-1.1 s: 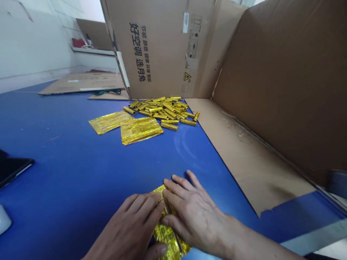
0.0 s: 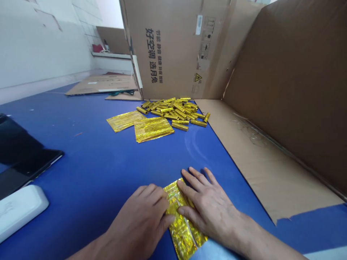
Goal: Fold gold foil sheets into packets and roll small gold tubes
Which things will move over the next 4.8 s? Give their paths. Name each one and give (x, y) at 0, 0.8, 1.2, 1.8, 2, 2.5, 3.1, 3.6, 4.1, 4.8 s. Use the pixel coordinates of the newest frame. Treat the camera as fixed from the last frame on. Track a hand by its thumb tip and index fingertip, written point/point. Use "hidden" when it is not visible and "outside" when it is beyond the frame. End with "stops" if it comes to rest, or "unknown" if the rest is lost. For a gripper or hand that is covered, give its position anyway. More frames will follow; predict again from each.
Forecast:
gold foil sheet: (182, 218) (179, 203) (175, 183) (168, 187) (166, 185) (169, 179) (170, 175) (171, 184) stops
left hand: (169, 211)/(168, 214) (165, 180)/(161, 182) (167, 155)/(164, 166) (161, 160)/(158, 171) (159, 159)/(156, 169) (164, 163)/(163, 167) (161, 161)/(160, 167) (166, 178)/(174, 173) (168, 188)/(170, 176) (161, 214)/(164, 186)
right hand: (181, 210)/(177, 185) (185, 175)/(177, 182) (179, 154)/(172, 163) (175, 166)/(182, 178) (175, 165)/(182, 178) (178, 161)/(185, 174) (178, 163)/(187, 175) (180, 170)/(184, 179) (180, 174)/(175, 175) (183, 197)/(177, 178)

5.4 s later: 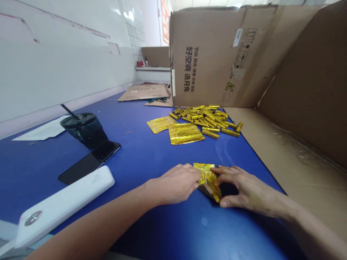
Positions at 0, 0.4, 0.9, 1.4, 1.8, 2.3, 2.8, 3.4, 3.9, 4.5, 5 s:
left hand: (198, 185)/(199, 187) (202, 198)/(204, 189) (199, 188)/(200, 181) (199, 184)/(200, 178) (199, 182)/(198, 179) (197, 182)/(199, 178) (196, 182)/(196, 184) (195, 184)/(203, 176) (197, 184)/(207, 177) (205, 189)/(208, 180) (209, 208)/(207, 184)
right hand: (222, 205)/(215, 187) (223, 200)/(214, 188) (219, 186)/(214, 188) (217, 180)/(221, 189) (218, 186)/(221, 190) (218, 187)/(221, 191) (216, 183)/(221, 193) (215, 183)/(221, 192) (216, 183)/(210, 167) (214, 183)/(208, 170) (211, 189)/(208, 170)

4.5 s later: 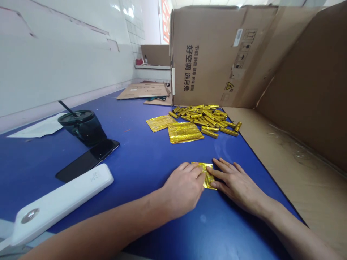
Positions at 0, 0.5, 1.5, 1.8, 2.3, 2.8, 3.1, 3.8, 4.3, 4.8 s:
left hand: (204, 187)/(207, 178) (208, 206)/(206, 183) (206, 208)/(209, 184) (209, 210)/(209, 186) (214, 223)/(212, 193) (213, 225)/(214, 195) (212, 226)/(216, 194) (214, 230)/(216, 196) (214, 231)/(218, 193) (214, 231)/(216, 193)
right hand: (213, 182)/(207, 169) (210, 187)/(207, 169) (212, 181)/(207, 168) (214, 179)/(206, 167) (215, 174)/(212, 163) unknown

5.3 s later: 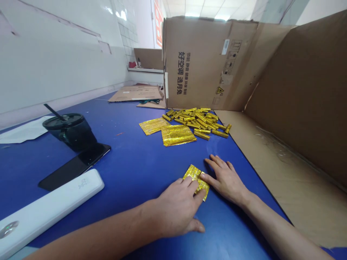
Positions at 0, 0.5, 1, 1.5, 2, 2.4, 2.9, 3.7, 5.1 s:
left hand: (205, 233)/(206, 192) (205, 231)/(207, 190) (201, 224)/(208, 193) (202, 221)/(207, 193) (193, 228)/(206, 198) (201, 230)/(206, 200) (198, 236)/(205, 198) (200, 239)/(208, 196) (206, 235)/(202, 195)
right hand: (202, 175)/(205, 161) (198, 178)/(201, 162) (199, 176)/(202, 160) (203, 182)/(203, 160) (202, 176)/(203, 159) (200, 188)/(187, 177) (192, 199)/(188, 169) (194, 202)/(187, 171) (204, 172)/(205, 175)

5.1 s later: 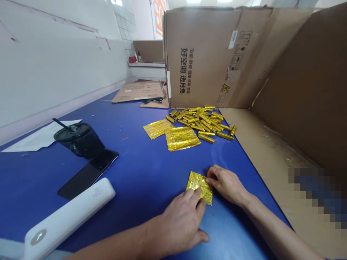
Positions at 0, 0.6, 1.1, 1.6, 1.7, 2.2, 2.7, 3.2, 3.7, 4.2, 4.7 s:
left hand: (211, 243)/(207, 204) (212, 244)/(213, 203) (211, 246)/(212, 206) (211, 247)/(212, 209) (211, 246)/(212, 209) (211, 244)/(211, 208) (212, 245)/(212, 207) (216, 258)/(213, 201) outside/(213, 205) outside/(213, 207) (198, 216)/(202, 201)
right hand: (209, 179)/(210, 182) (207, 178)/(209, 180) (206, 173)/(200, 175) (207, 181)/(199, 169) (210, 173)/(204, 168) (203, 177)/(205, 174) (195, 173)/(198, 156) unknown

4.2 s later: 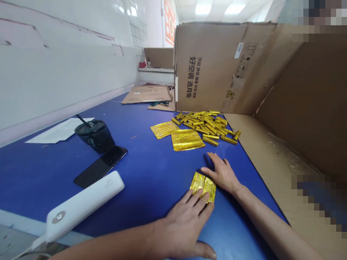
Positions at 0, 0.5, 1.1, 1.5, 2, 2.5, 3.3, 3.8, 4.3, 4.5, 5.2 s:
left hand: outside/(216, 204) (201, 211)/(205, 198) (199, 195)/(202, 195) (201, 193)/(199, 197) (197, 195)/(198, 195) (196, 189)/(196, 190) (198, 195)/(197, 197) (199, 196)/(206, 194) (197, 183)/(201, 187) (197, 179)/(200, 183) (201, 181)/(198, 178)
right hand: (203, 168)/(207, 155) (212, 207)/(208, 202) (216, 199)/(207, 198) (213, 203)/(207, 203) (215, 197)/(211, 199) (216, 196)/(212, 198) (217, 200)/(206, 198) (218, 199)/(204, 195) (213, 189)/(207, 191) (211, 183)/(208, 188) (212, 181)/(210, 185)

